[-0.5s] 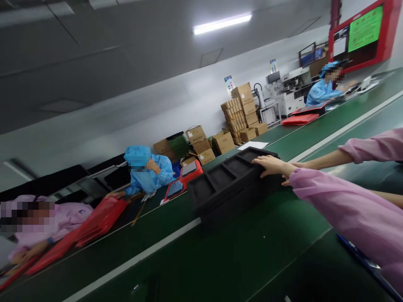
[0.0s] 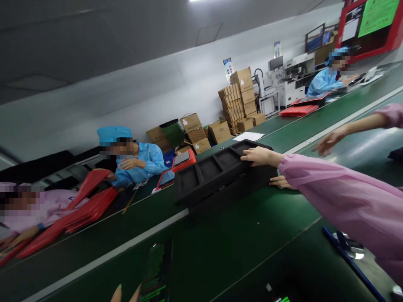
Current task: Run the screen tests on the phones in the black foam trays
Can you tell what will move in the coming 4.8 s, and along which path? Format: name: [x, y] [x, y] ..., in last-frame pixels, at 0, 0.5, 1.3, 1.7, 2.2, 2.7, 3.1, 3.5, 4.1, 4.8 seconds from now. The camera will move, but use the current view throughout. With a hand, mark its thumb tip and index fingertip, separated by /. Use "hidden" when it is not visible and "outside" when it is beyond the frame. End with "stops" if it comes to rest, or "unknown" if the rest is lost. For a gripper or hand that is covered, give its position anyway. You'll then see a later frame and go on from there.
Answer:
empty black foam tray: [222, 169] [221, 152] [217, 145] [220, 165] stops
right hand: [252, 163]/[239, 159] [248, 143]/[240, 138] [249, 145]/[240, 140] [273, 181]/[257, 179] outside outside outside outside outside outside

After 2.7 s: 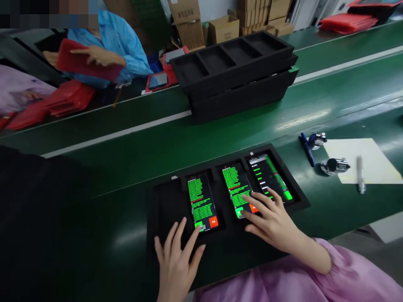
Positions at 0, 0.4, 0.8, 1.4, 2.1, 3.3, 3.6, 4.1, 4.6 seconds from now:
left hand: [192, 246]/[197, 230] [190, 237]/[196, 219] [183, 219]/[184, 202] [186, 232]/[187, 217] [191, 234]/[193, 221] [196, 236]/[200, 222] [197, 234]/[201, 222] [202, 224]/[203, 212] [192, 228]/[191, 212]
right hand: [246, 225]/[242, 215] [249, 224]/[249, 202] [261, 194]/[255, 179] [287, 204]/[279, 188] [283, 204]/[277, 196] [278, 200]/[272, 192] [257, 204]/[251, 193] [255, 215]/[250, 208] [254, 214]/[248, 207]

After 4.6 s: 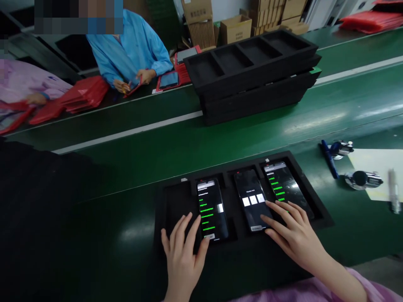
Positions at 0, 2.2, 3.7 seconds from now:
left hand: [201, 235]/[200, 218] [195, 252]/[196, 231] [208, 248]/[213, 234]
right hand: [269, 226]/[261, 217] [295, 229]/[287, 214] [288, 240]/[276, 231]

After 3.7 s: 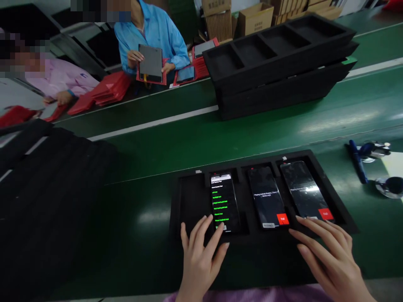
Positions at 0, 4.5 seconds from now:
left hand: [219, 238]/[224, 225] [206, 226]/[204, 206]
right hand: [302, 240]/[289, 231] [304, 219]/[297, 206]

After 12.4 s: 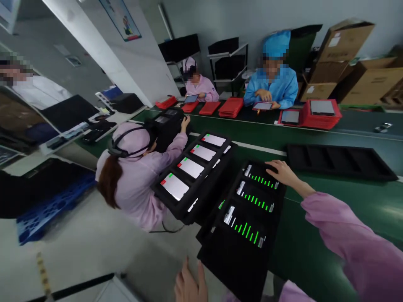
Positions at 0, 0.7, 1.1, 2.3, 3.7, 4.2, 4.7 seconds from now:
stack of black foam trays: [217, 211] [217, 211] [217, 211] [217, 211] [239, 217] [246, 213] [213, 208]
black foam tray holding phones: [246, 222] [248, 223] [249, 221] [315, 241] hidden hidden [249, 201]
left hand: [198, 260]/[191, 251] [233, 214]/[238, 210] [238, 221]/[244, 218] [228, 208]/[232, 205] [215, 204]/[218, 201] [219, 206]/[222, 202] [173, 192]/[183, 183]
right hand: [262, 168]/[263, 164] [259, 169]/[262, 169] [263, 167]/[263, 170] [323, 220]/[320, 221] unknown

